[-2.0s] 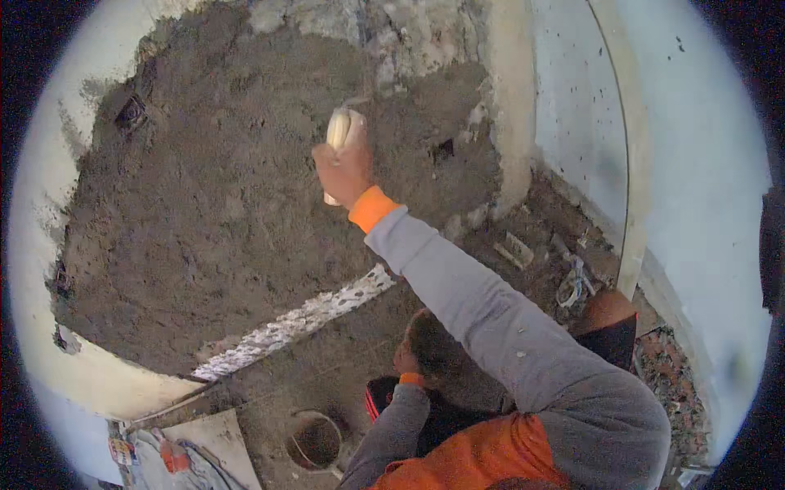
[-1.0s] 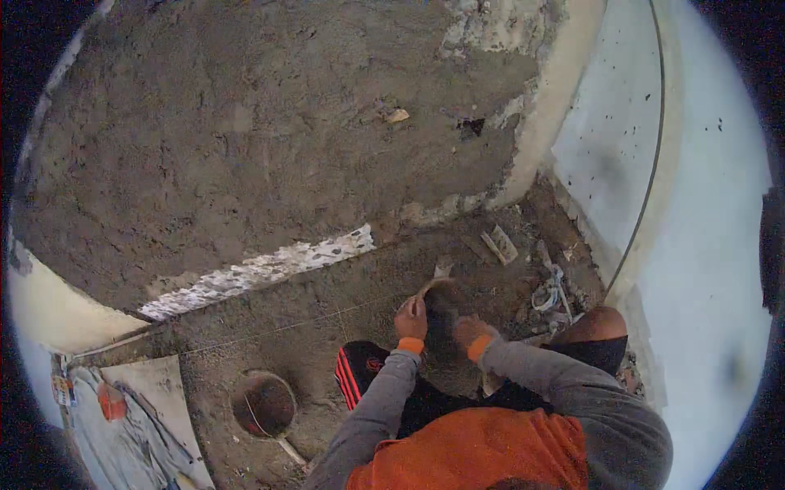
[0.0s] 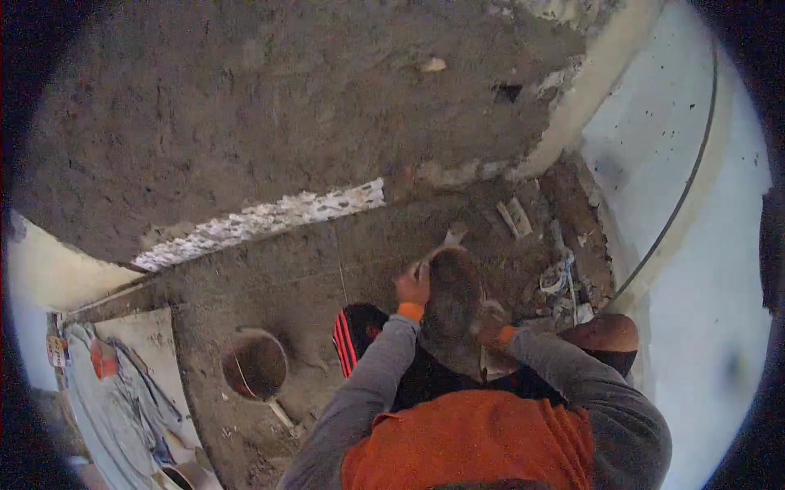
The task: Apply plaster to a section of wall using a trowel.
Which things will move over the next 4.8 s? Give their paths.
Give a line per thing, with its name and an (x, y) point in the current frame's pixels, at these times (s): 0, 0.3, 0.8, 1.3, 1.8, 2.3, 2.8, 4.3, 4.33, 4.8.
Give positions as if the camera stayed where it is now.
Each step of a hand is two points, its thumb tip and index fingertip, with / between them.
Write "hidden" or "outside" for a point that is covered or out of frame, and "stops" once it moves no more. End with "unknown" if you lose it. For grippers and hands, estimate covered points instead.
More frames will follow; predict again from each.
wooden-handled trowel: (476, 314) (472, 303) (471, 296) (572, 172) (567, 90) (516, 94) (611, 95) (592, 115) (592, 124) (531, 166)
pale plastic mortar bucket: (451, 296) (449, 287) (432, 289) (423, 292) (420, 296) (417, 300) (428, 293) stops
left hand: (425, 261)/(420, 259) (414, 257)/(412, 262) (391, 262)/(389, 267) (382, 271)/(378, 270) (385, 282)/(380, 277) (381, 284)/(378, 282) (390, 275)/(391, 274) (388, 281)/(387, 274) (377, 284)/(375, 277) (389, 275)/(391, 274)
right hand: (475, 327)/(474, 316) (482, 318)/(479, 309) (483, 317)/(475, 316) (524, 144)/(542, 150) (548, 73)/(547, 80) (485, 76)/(489, 81) (596, 85)/(594, 77) (579, 115)/(578, 103) (564, 115)/(566, 106) (507, 169)/(520, 166)

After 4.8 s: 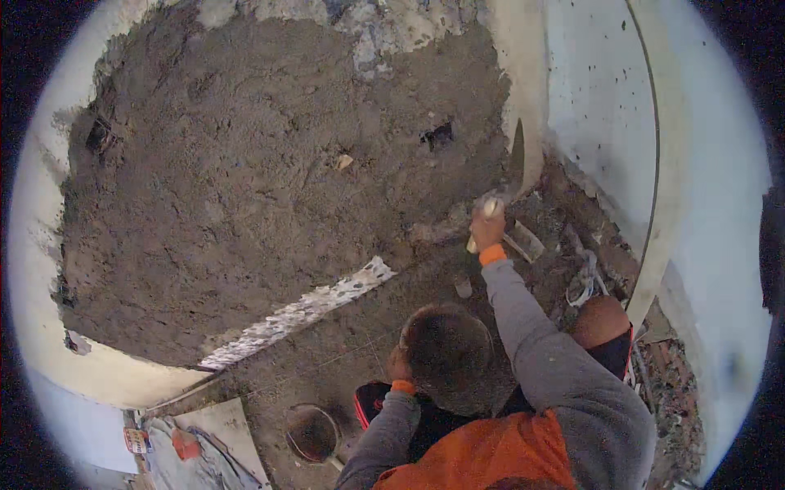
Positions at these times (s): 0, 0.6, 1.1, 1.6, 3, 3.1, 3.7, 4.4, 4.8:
wooden-handled trowel: (504, 190) (478, 241) (470, 328) (477, 327) (492, 332) (486, 334) (485, 211) (234, 224) (449, 281)
pale plastic mortar bucket: (445, 347) (451, 338) (454, 339) (456, 342) (464, 329) (457, 332) (455, 339) (451, 341) (447, 341)
left hand: (406, 342)/(410, 338) (413, 322)/(413, 325) (421, 322)/(421, 319) (434, 320)/(430, 317) (408, 319)/(410, 315) (404, 322)/(404, 317) (412, 325)/(416, 322) (402, 330)/(406, 324) (405, 327)/(410, 326)
right hand: (481, 205)/(494, 195) (483, 277)/(498, 272) (481, 329)/(483, 325) (487, 333)/(479, 323) (497, 359)/(494, 357) (493, 361)/(491, 361) (463, 241)/(457, 209) (236, 264)/(228, 217) (475, 294)/(458, 276)

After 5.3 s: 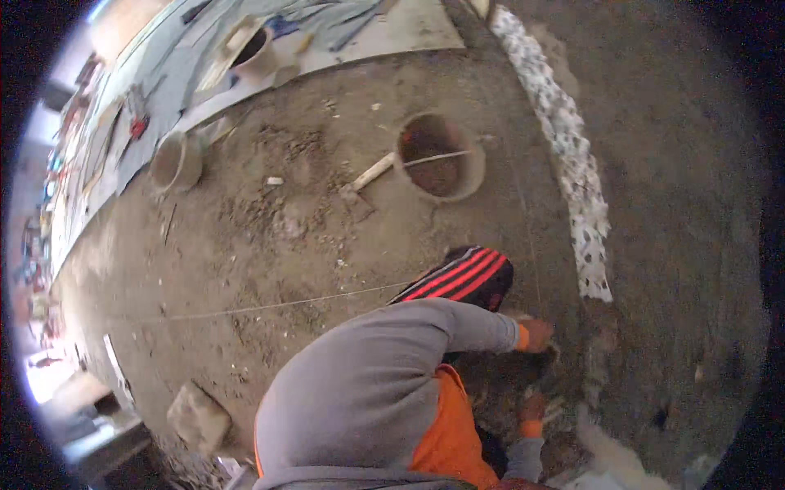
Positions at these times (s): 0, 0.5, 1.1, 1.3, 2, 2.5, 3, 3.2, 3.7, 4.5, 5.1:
wooden-handled trowel: (530, 390) hidden hidden hidden (512, 398) (535, 405) (553, 402) (579, 431) (632, 483) (648, 307) hidden
pale plastic mortar bucket: (518, 358) (525, 352) (531, 355) (531, 351) (527, 359) (528, 356) (567, 345) (624, 366) (702, 453) hidden hidden
left hand: (532, 337)/(540, 331) (549, 341)/(552, 330) (558, 346)/(557, 341) (551, 340)/(553, 332) (548, 351)/(548, 341) (541, 350)/(543, 346) (578, 367)/(580, 351) (644, 389)/(642, 370) unknown
right hand: (518, 384)/(529, 375) (503, 385)/(513, 376) (506, 388)/(517, 380) (502, 385)/(513, 376) (507, 397)/(518, 387) (523, 403)/(535, 391) (530, 417)/(547, 401) (555, 457)/(573, 440) outside/(633, 481) (632, 372)/(638, 310) unknown

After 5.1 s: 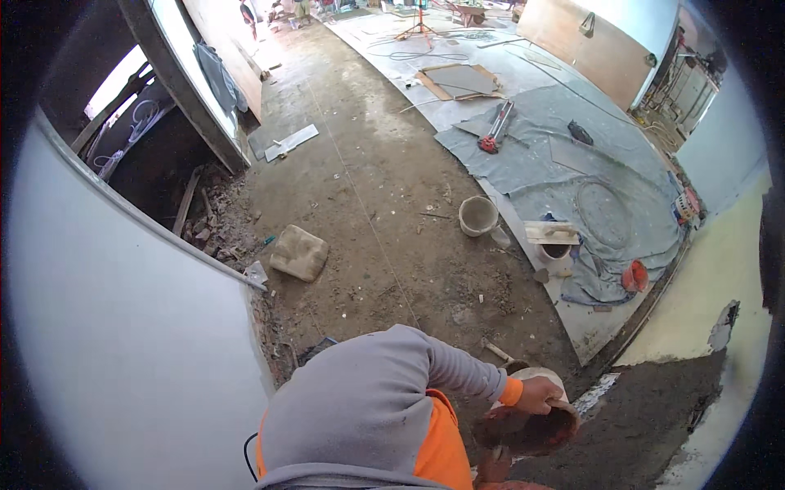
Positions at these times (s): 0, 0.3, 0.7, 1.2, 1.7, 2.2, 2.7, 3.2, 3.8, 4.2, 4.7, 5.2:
wooden-handled trowel: (503, 446) (503, 453) (522, 469) (492, 471) (480, 460) (474, 489) outside outside outside outside outside outside
pale plastic mortar bucket: (530, 414) (541, 415) (555, 422) (539, 442) (545, 453) outside (508, 465) (545, 396) (556, 416) (560, 415) (561, 428) (560, 426)
left hand: (545, 404)/(548, 396) (552, 409)/(553, 402) (560, 425)/(565, 418) (549, 454)/(553, 448) (555, 448)/(553, 440) (549, 479)/(543, 464) (540, 456)/(534, 442) (570, 387)/(571, 386) (578, 408)/(579, 406) (583, 409)/(583, 406) (589, 423)/(586, 421) (593, 423)/(591, 422)
right hand: (488, 444)/(495, 442) (488, 456)/(496, 457) (505, 473)/(515, 476) (477, 466)/(485, 463) (463, 457)/(468, 459) outside outside outside outside outside outside outside

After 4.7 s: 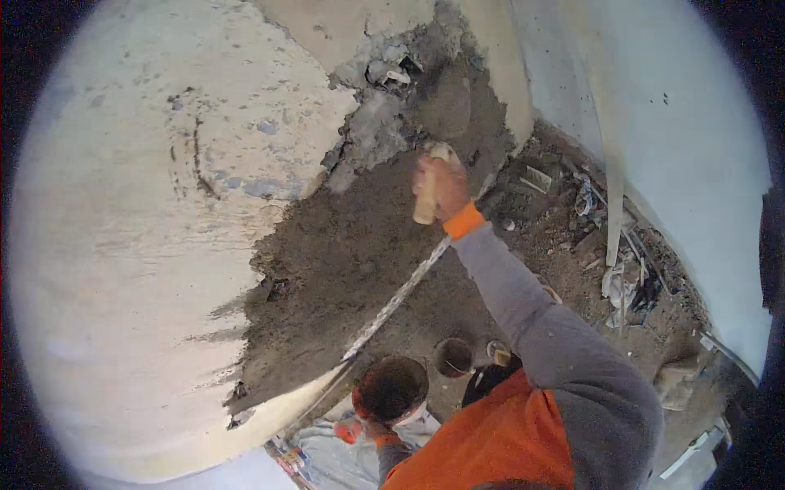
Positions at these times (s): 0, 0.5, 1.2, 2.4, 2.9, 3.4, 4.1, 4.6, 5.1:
wooden-handled trowel: (442, 142) (564, 127) (458, 128) (460, 348) (429, 366) (401, 346) (416, 370) (411, 353) (418, 394)
pale plastic mortar bucket: (391, 391) (393, 387) (401, 370) (395, 348) (369, 362) (358, 381) (347, 381) (349, 385) (349, 422)
left hand: (367, 410)/(368, 404) (361, 407)/(362, 399) (384, 394)/(380, 393) (364, 357)/(364, 358) (337, 361)/(334, 364) (333, 376)/(331, 378) (331, 380)/(329, 387) (342, 388)/(340, 395) (352, 427)/(345, 431)
right hand: (431, 155)/(430, 150) (516, 129)/(542, 121) (432, 138)/(438, 141) (477, 342)/(471, 320) (449, 375)/(444, 365) (434, 374)/(427, 356) (440, 398)/(439, 385) (432, 376)/(433, 359) (435, 420)/(444, 397)

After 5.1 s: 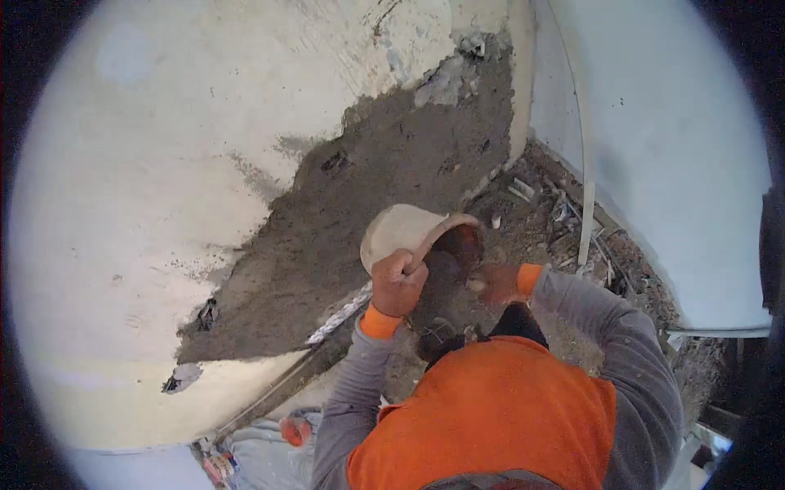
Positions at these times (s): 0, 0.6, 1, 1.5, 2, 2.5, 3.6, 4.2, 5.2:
wooden-handled trowel: (459, 274) (447, 281) (477, 243) (530, 146) (454, 178) (486, 139) (429, 126) (608, 304) (557, 70)
pale plastic mortar bucket: (420, 247) (423, 231) (416, 224) (355, 335) (356, 363) (368, 374) (347, 379) (370, 349) (419, 419)
left hand: (418, 258)/(408, 265) (388, 220)/(378, 242) (377, 222)/(374, 234) (328, 334)/(322, 333) (331, 365)/(324, 368) (353, 383)/(347, 388) (338, 376)/(334, 377) (349, 358)/(349, 358) (399, 426)/(396, 427)
right hand: (480, 298)/(482, 284) (473, 300)/(460, 291) (503, 266)/(483, 261) (491, 145)/(509, 147) (441, 182)/(449, 175) (470, 140)/(467, 141) (411, 139)/(423, 131) (588, 311)/(589, 307) (541, 101)/(543, 88)

